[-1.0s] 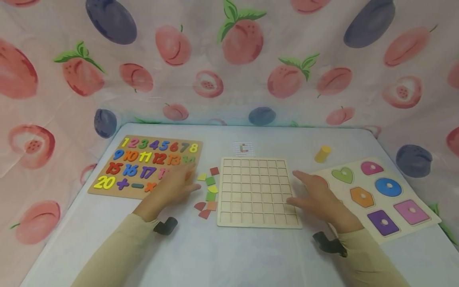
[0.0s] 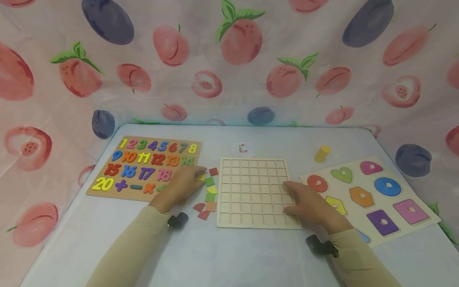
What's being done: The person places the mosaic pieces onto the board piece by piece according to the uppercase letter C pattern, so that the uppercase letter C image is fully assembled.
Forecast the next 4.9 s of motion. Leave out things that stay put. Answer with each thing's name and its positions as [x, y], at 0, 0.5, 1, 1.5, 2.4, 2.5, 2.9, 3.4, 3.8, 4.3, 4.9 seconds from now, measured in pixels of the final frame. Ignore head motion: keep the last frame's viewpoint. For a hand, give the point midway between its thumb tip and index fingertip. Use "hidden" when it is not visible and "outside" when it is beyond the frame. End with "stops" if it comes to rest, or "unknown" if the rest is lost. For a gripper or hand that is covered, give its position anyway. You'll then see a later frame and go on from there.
yellow quarter-circle mosaic piece: [202, 179] [203, 176] [203, 174] [214, 172] [240, 168] [241, 168] [245, 169] stops
left hand: [207, 176] [208, 175] [208, 173] [219, 171] [245, 167] [245, 167] [247, 167] [247, 168] stops

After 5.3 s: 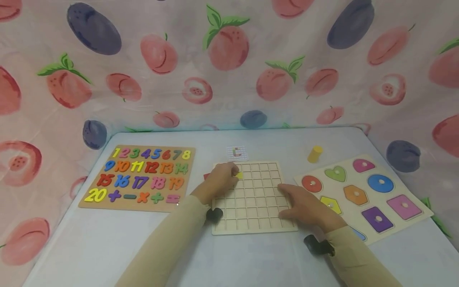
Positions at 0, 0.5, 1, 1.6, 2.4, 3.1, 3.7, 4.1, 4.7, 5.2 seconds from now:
red square mosaic piece: [207, 176] [207, 176] [207, 176] [207, 176] [208, 176] [221, 171] [237, 175] [243, 176] [246, 175] [247, 175]
left hand: [239, 175] [232, 172] [217, 171] [208, 172] [209, 174] [222, 169] [238, 171] [243, 172] [247, 172] [248, 172]

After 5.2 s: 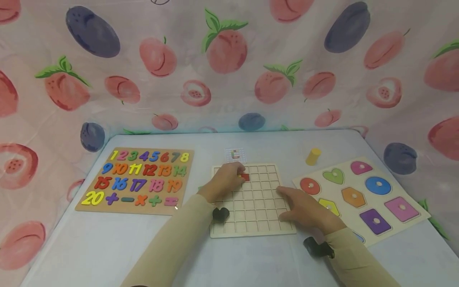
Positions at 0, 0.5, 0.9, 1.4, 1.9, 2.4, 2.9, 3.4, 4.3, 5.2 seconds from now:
left hand: [246, 174] [247, 175] [243, 172] [232, 173] [214, 177] [207, 183] [208, 190] stops

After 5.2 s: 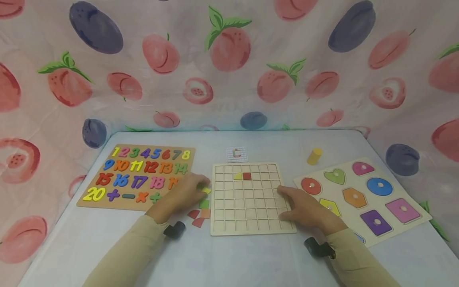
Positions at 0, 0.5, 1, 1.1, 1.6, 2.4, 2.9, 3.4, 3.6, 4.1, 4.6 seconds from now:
yellow quarter-circle mosaic piece: [207, 191] [206, 190] [206, 190] [206, 190] [208, 189] [211, 182] [235, 178] [249, 175] [252, 175] [256, 175] [256, 176]
left hand: [210, 189] [210, 190] [209, 188] [209, 187] [211, 188] [212, 180] [234, 175] [249, 173] [253, 173] stops

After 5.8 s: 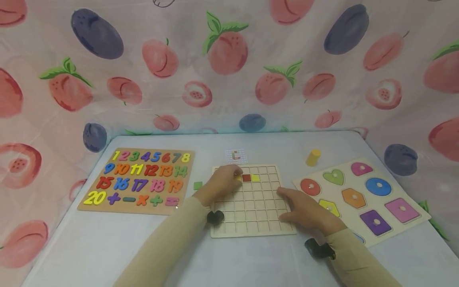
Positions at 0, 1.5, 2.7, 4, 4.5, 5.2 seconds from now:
green square mosaic piece: [198, 186] hidden [198, 186] [216, 182] [232, 185] [236, 186]
left hand: [242, 177] [215, 177] [200, 184] [219, 181] [233, 183] [237, 183]

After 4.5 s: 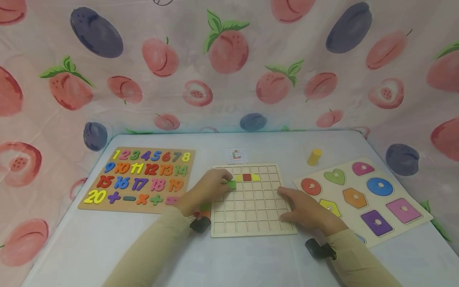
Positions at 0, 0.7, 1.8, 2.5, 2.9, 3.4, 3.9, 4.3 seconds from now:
left hand: [233, 183] [237, 183] [240, 183] [234, 181] [227, 180] [217, 185] [210, 191] [208, 196]

